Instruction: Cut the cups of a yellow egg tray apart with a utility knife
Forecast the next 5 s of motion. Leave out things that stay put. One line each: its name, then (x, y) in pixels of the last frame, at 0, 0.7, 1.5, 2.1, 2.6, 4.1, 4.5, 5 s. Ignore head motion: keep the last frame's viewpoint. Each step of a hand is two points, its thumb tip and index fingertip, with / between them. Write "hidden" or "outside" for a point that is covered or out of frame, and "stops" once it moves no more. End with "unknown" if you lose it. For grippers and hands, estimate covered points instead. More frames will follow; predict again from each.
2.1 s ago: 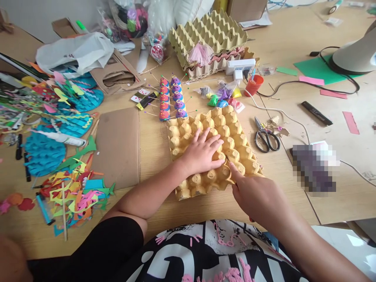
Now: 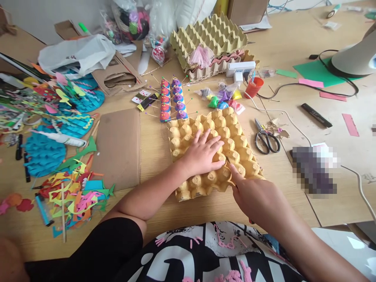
red-handled utility knife: (236, 182) (234, 180) (234, 180) (235, 181) (235, 181) (241, 196) stops
right hand: (237, 185)/(232, 164) (234, 176)/(230, 160) (235, 180)/(231, 162) (235, 180)/(231, 161) (234, 180)/(230, 160) (249, 204)/(237, 178) stops

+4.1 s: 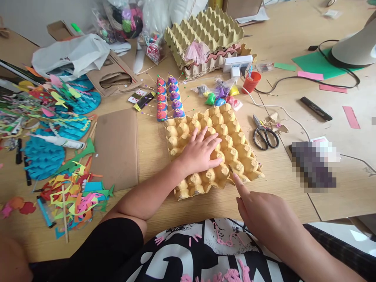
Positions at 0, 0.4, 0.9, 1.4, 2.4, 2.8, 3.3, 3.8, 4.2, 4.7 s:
red-handled utility knife: (240, 193) (240, 193) (241, 195) (239, 191) (243, 185) (235, 180) (233, 179) (232, 177) stops
right hand: (248, 201)/(236, 175) (248, 199)/(234, 174) (248, 200)/(235, 174) (242, 192)/(234, 171) (241, 186)/(236, 164) (233, 180)/(230, 162) (233, 178)/(228, 159) (233, 176)/(229, 157) stops

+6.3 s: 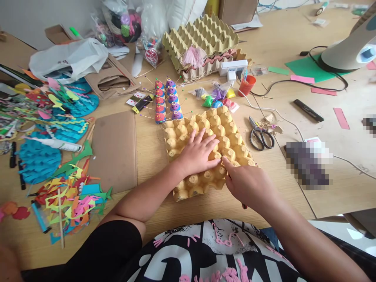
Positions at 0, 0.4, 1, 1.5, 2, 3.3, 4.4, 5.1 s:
red-handled utility knife: (229, 176) (229, 176) (229, 176) (229, 176) (231, 181) (236, 190) (232, 180) (230, 178)
right hand: (229, 173)/(225, 157) (229, 174)/(224, 157) (228, 174)/(225, 157) (229, 174)/(226, 157) (235, 183)/(227, 162) (243, 196)/(232, 173) (230, 180)/(227, 162) (230, 177)/(227, 160)

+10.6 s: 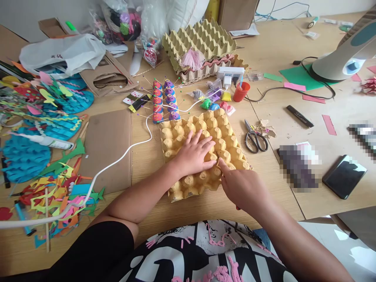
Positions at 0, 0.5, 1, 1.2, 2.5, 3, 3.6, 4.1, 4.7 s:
red-handled utility knife: (224, 177) (225, 179) (225, 180) (228, 182) (228, 184) (227, 183) (224, 181) (239, 171) (273, 137)
left hand: (215, 161)/(214, 143) (215, 161)/(214, 142) (215, 161)/(214, 143) (215, 161)/(215, 143) (215, 161)/(215, 143) (215, 160)/(214, 143) (215, 160)/(215, 143) (215, 161)/(215, 142) (214, 184)/(214, 158)
right hand: (225, 177)/(222, 160) (227, 179)/(222, 161) (227, 179)/(223, 161) (229, 183)/(224, 164) (229, 184)/(224, 164) (228, 184)/(223, 163) (229, 182)/(221, 162) (238, 173)/(236, 151) (269, 140)/(264, 137)

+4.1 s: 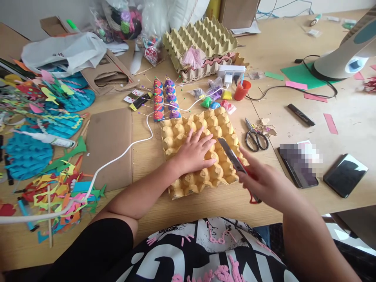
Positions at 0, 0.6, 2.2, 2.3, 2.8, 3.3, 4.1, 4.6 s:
yellow egg tray: (206, 153) (207, 150) (163, 67) (143, 79) (190, 119) (214, 151) (217, 157) (205, 154)
red-handled utility knife: (240, 169) (273, 135) (283, 135) (284, 134) (286, 133) (281, 134) (279, 137) (295, 138)
left hand: (215, 159)/(215, 141) (214, 182)/(215, 156) (146, 151)/(143, 129) (131, 147)/(133, 125) (132, 135)/(136, 134) (173, 145)/(184, 148) (179, 148)/(176, 136) (172, 135)/(174, 128)
right hand: (238, 171)/(237, 149) (269, 138)/(265, 135) (274, 137)/(272, 133) (274, 137)/(272, 132) (269, 137)/(274, 133) (263, 139)/(265, 136) (267, 136)/(268, 141) (281, 138)/(278, 146)

